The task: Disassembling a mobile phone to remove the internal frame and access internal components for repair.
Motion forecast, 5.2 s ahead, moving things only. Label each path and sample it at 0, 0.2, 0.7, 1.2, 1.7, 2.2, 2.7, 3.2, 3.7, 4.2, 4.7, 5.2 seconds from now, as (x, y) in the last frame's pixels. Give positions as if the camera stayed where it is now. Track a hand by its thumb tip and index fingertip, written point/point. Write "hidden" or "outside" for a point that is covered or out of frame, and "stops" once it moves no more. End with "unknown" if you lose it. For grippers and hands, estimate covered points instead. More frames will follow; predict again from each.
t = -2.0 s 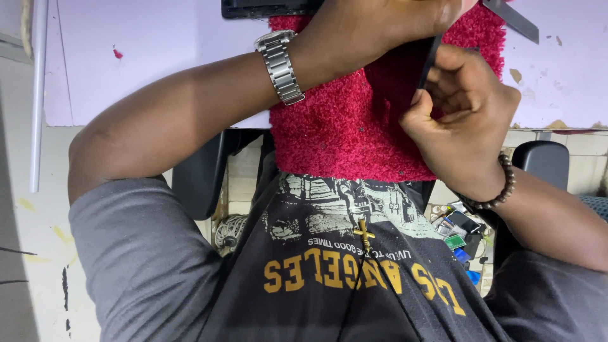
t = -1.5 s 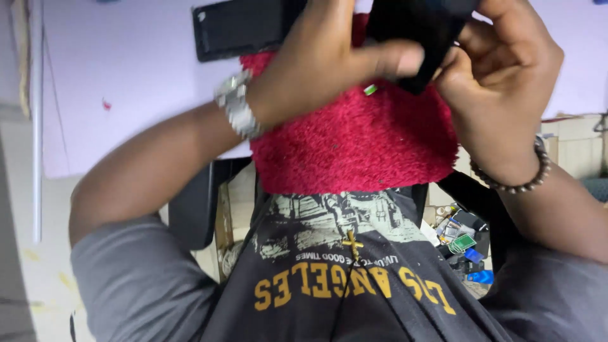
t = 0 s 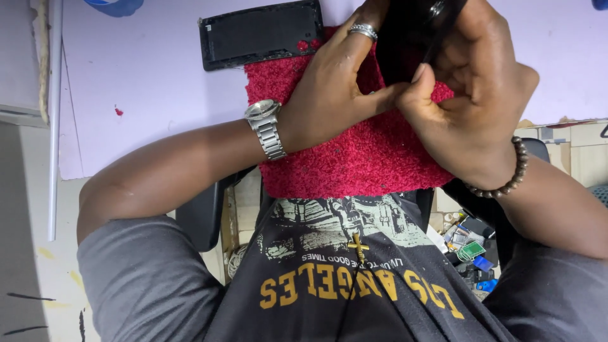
smartphone with back cover removed: (415, 33) (416, 34) (419, 34) (437, 30) (446, 43) (440, 36) (445, 29) (446, 30) (426, 45) (364, 87) stops
left hand: (417, 89)/(392, 1) (412, 92)/(372, 68) (422, 92)/outside (425, 93)/outside (426, 101)/outside (418, 97)/(417, 7) (415, 70)/outside (414, 67)/outside (406, 85)/(358, 4) (334, 83)/(362, 29) (325, 114)/(366, 74) (339, 126)/(347, 40)
right hand: (425, 62)/(451, 5) (414, 62)/outside (446, 42)/outside (451, 49)/outside (499, 54)/outside (482, 104)/outside (499, 49)/outside (481, 46)/outside (471, 64)/outside (381, 154)/(399, 70) (355, 169)/(376, 152) (368, 164)/(384, 130)

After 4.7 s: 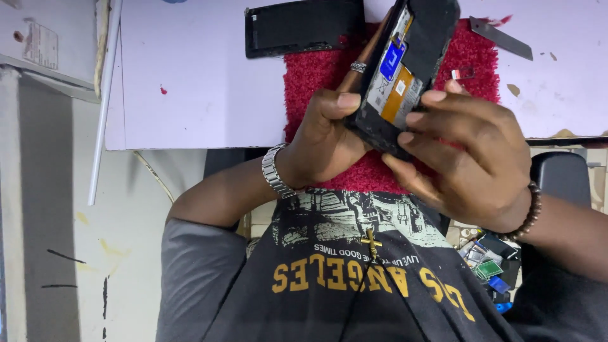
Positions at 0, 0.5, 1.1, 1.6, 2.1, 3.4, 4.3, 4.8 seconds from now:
smartphone with back cover removed: (404, 71) (401, 72) (390, 62) (407, 66) (409, 59) (411, 58) stops
left hand: (361, 97)/(404, 62) (374, 109)/(388, 28) (397, 129)/(363, 9) (418, 146)/(388, 25) (413, 131)/(380, 15) (409, 130)/(375, 14) (405, 125)/(373, 13) (403, 125)/(374, 13)
right hand: (385, 153)/(409, 136) (398, 150)/(418, 117) (394, 131)/(423, 72) (393, 140)/(408, 58) (412, 131)/(409, 55) (430, 134)/(424, 49) (439, 130)/(431, 44) (448, 130)/(438, 40)

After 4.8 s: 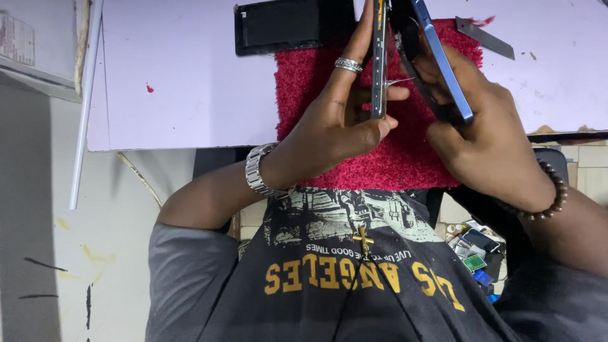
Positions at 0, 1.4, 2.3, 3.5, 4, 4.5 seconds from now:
smartphone with back cover removed: (401, 55) (386, 45) (470, 83) (409, 87) (406, 88) (402, 89)
left hand: (395, 124)/(366, 14) (365, 106)/(355, 15) (380, 110)/(388, 119) (407, 115)/(424, 12) (400, 94)/(411, 24) (398, 74)/(402, 34)
right hand: (437, 129)/(427, 41) (368, 153)/(472, 53) (468, 137)/(475, 40) (392, 128)/(436, 10) (389, 136)/(436, 12) (377, 141)/(436, 18)

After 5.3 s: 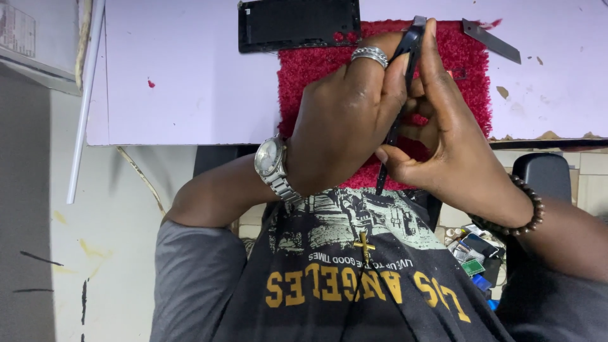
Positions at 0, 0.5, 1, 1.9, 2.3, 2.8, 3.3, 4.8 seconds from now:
smartphone with back cover removed: (401, 100) (431, 125) (425, 145) (409, 148) (408, 148) (405, 146) (432, 106) (389, 159)
left hand: (404, 65)/(394, 67) (371, 73)/(373, 28) (393, 93)/(384, 37) (410, 93)/(433, 75) (404, 94)/(434, 72) (399, 84)/(431, 70) (373, 96)/(381, 61) (392, 155)/(420, 162)
right hand: (378, 149)/(434, 27) (491, 142)/(400, 88) (473, 150)/(416, 117) (432, 179)/(407, 145) (427, 177)/(405, 143) (433, 171)/(402, 138) (447, 144)/(436, 89) unknown

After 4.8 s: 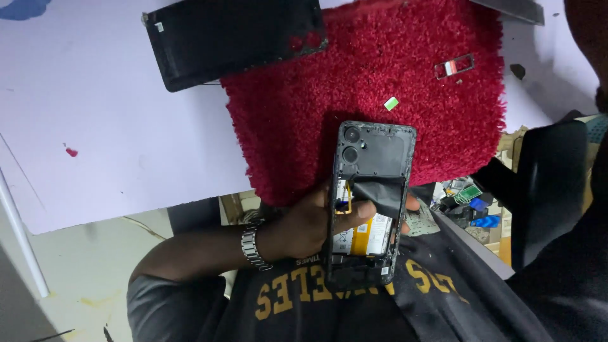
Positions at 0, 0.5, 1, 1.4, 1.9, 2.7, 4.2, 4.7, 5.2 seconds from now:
green-handled screwdriver: hidden hidden (493, 128) (478, 134) (469, 103) (451, 124) (468, 122) (478, 121) (470, 128)
left hand: (370, 207)/(405, 194) (370, 203)/(402, 181) (372, 206)/(402, 193) (374, 206)/(401, 201) (372, 205)/(398, 197) (373, 205)/(396, 201) (372, 208)/(393, 198) (374, 209)/(395, 203) (370, 209)/(392, 198)

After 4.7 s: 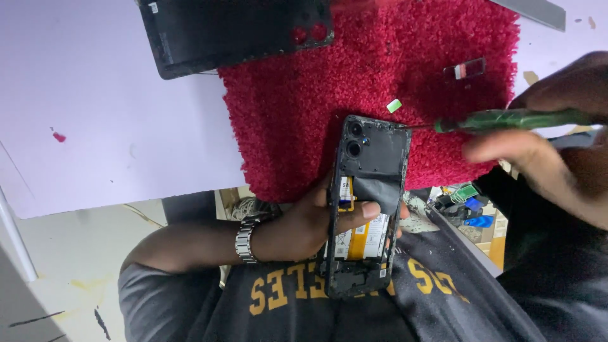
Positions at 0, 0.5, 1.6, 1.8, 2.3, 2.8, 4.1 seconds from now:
smartphone with back cover removed: (368, 204) (366, 204) (367, 203) (367, 204) (367, 205) (367, 211) (390, 189)
green-handled screwdriver: (489, 121) (483, 128) (496, 121) (506, 106) (498, 45) outside (537, 4)
left hand: (379, 211)/(401, 204) (375, 210)/(398, 199) (377, 208)/(399, 197) (375, 208)/(400, 199) (376, 211)/(397, 188) (372, 225)/(408, 192) (383, 254)/(401, 181)
right hand: (484, 165)/(485, 140) (477, 135)/(492, 140) (535, 133)/(539, 141) (544, 98)/(583, 132) unknown

